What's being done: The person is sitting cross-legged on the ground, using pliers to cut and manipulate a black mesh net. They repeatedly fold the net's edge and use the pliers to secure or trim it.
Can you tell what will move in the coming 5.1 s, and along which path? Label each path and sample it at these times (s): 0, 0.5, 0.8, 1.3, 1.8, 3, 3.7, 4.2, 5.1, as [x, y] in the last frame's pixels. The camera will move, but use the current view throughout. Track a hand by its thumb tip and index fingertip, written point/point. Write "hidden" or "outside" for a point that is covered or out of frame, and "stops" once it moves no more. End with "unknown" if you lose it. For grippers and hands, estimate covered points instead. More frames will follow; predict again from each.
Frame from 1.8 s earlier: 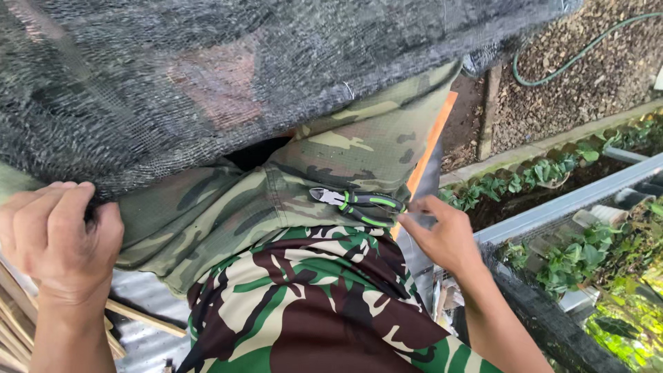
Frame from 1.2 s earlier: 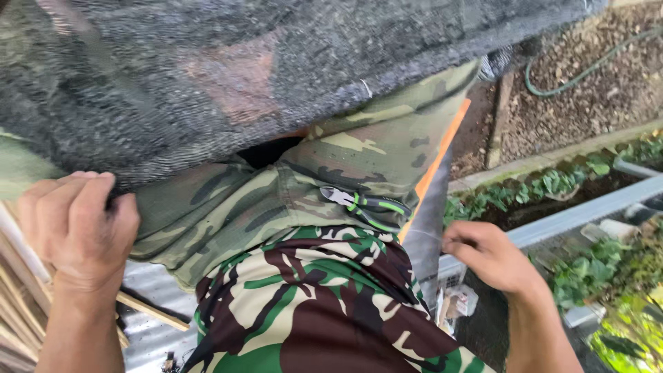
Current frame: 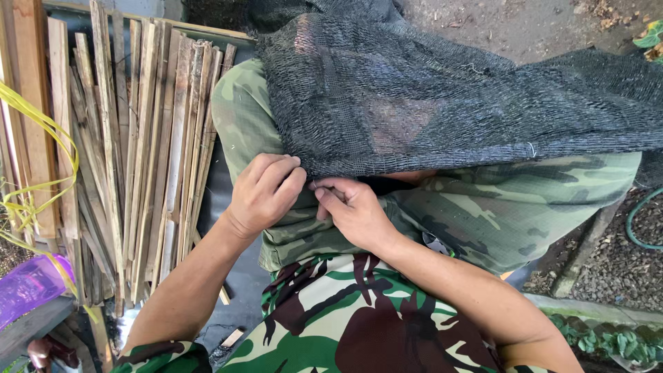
thin metal wire: [314, 183] hidden hidden hidden hidden hidden hidden [321, 167] [338, 224]
left hand: [296, 182]/[302, 170] [295, 184]/[300, 171] [295, 183]/[300, 171] [295, 185]/[300, 172] [300, 183]/[300, 171] [303, 187]/[297, 179] [304, 182]/[297, 183] [303, 184]/[298, 181] [309, 183]/[317, 163]
right hand: [319, 193]/[310, 192] [316, 193]/[309, 192] [317, 186]/[312, 196] [318, 187]/[315, 194] [322, 183]/[320, 195] [326, 178]/[323, 183] [321, 186]/[315, 190] [322, 181]/[316, 186] [331, 182]/[325, 187]

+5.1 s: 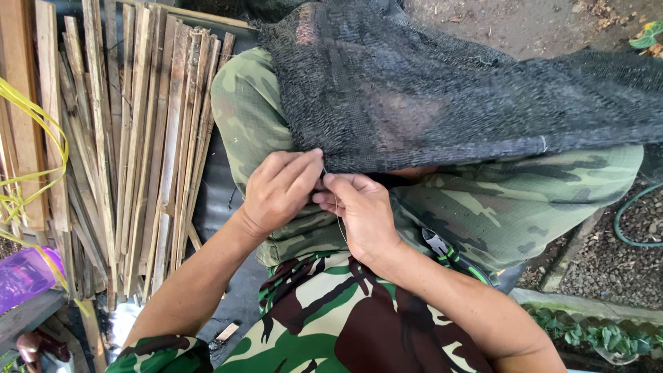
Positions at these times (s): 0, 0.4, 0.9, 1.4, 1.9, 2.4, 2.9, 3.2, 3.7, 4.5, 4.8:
green and black cutting pliers: [454, 256] [454, 256] [454, 256] [454, 256] [454, 256] [493, 245] [485, 249] [370, 201] [338, 196] [334, 194] [334, 193]
black mesh net: [429, 98] [428, 97] [428, 98] [428, 91] [425, 94] [425, 102] [426, 95] [418, 94] [413, 107] stops
thin metal wire: [339, 221] [336, 190] [341, 216] [325, 173] [340, 212] [380, 215] [359, 225] [346, 225] [333, 227] stops
left hand: [310, 179]/[319, 159] [309, 176]/[321, 153] [310, 175]/[320, 152] [312, 176]/[321, 151] [312, 178]/[322, 156] [321, 162]/[333, 153] [318, 174]/[326, 157] [315, 181]/[324, 157] stops
right hand: [332, 178]/[326, 183] [342, 196]/[335, 192] [332, 188]/[327, 185] [326, 179]/[324, 181] [342, 195]/[333, 193] [473, 258]/[488, 251] [478, 268]/[479, 244] [388, 209]/[389, 184] [371, 202]/[367, 178] stops

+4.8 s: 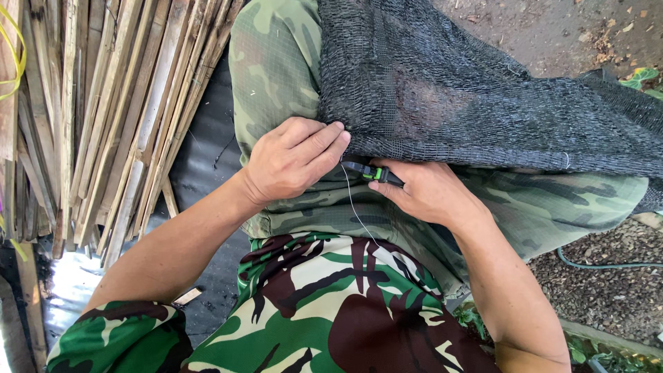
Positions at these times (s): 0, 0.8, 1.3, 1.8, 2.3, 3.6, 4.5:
green and black cutting pliers: [379, 174] [378, 177] [378, 178] [369, 191] [380, 194] [378, 189] [366, 190]
right hand: [374, 187]/[373, 162] [367, 184]/[372, 166] [375, 178]/[383, 160] [360, 197]/[372, 186] [362, 202]/[391, 186] [370, 197]/[395, 187] [346, 207]/[373, 184]

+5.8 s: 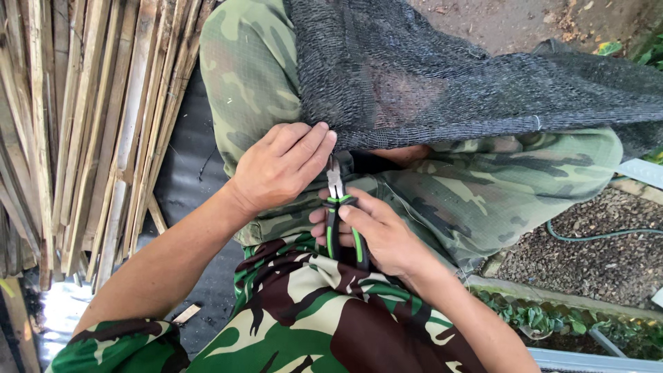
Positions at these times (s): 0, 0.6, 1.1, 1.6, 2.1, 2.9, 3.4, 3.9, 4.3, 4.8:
green and black cutting pliers: [341, 209] [348, 208] [358, 207] [357, 201] [353, 208] [350, 204] [379, 186] [378, 198] [371, 198] [377, 196]
black mesh net: [430, 81] [433, 84] [432, 85] [434, 88] [434, 89] [439, 91] [435, 90] [430, 91] [430, 90] [432, 85]
left hand: [314, 167]/[332, 135] [316, 166]/[333, 135] [315, 166]/[332, 135] [315, 167]/[334, 136] [315, 167]/[333, 134] [325, 161]/[337, 138] [320, 160]/[334, 136] [331, 160]/[331, 137] [327, 160]/[332, 136] [322, 162]/[333, 135]
right hand: [344, 208]/[323, 196] [332, 228]/[340, 194] [368, 205]/[336, 193] [341, 211]/[339, 202] [343, 228]/[338, 204] [343, 216]/[337, 204] [376, 195]/[373, 164] [366, 205]/[375, 192] [366, 207]/[370, 188] [370, 203]/[376, 186]

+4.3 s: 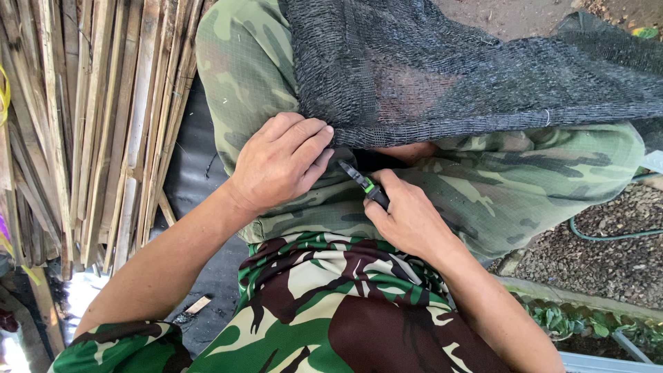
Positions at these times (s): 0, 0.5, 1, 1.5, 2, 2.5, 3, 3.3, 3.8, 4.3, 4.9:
green and black cutting pliers: [374, 192] [380, 190] [381, 184] [390, 158] [386, 157] [385, 155] [384, 156] [380, 156] [381, 155] [376, 176] [367, 191]
black mesh net: [430, 78] [432, 72] [429, 48] [422, 33] [418, 32] [416, 32] [415, 36] [414, 37] [419, 36] [416, 35] [429, 42]
left hand: [327, 154]/[330, 129] [322, 156]/[331, 128] [329, 156]/[339, 125] [344, 146]/[349, 116] [342, 145]/[346, 114] [341, 144]/[344, 115] [341, 146]/[345, 117] [342, 144]/[345, 115] [343, 146]/[346, 117] [341, 144]/[348, 114] [338, 149]/[348, 120]
right hand: [368, 201]/[373, 182] [373, 197]/[380, 179] [378, 199]/[388, 163] [385, 170]/[414, 129] [380, 167]/[408, 130] [379, 167]/[405, 130] [377, 167]/[403, 129] [373, 166]/[398, 130] [372, 167]/[398, 127] [367, 185]/[384, 160] [344, 214]/[363, 178]

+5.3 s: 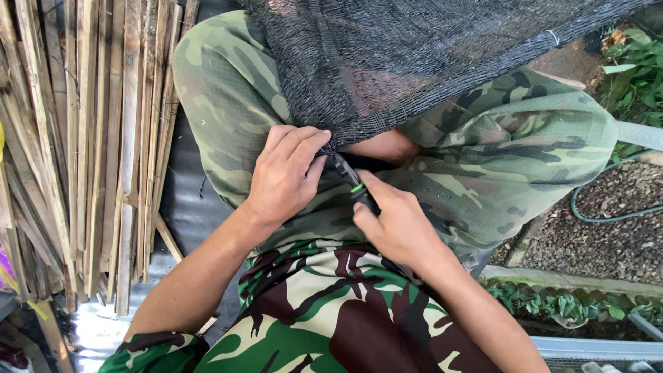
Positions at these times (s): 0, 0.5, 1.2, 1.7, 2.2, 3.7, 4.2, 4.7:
green and black cutting pliers: [360, 193] [357, 198] [352, 201] [354, 197] [360, 197] [358, 203] [360, 197] [365, 223]
black mesh net: [399, 50] [407, 54] [402, 53] [403, 52] [411, 59] [415, 59] [413, 59] [416, 51]
right hand: [359, 209]/[356, 175] [338, 223]/[336, 202] [363, 197]/[340, 193] [338, 216]/[360, 179] [364, 205]/[354, 188] [345, 227]/[345, 197] [364, 211]/[360, 185] [371, 234]/[341, 222]

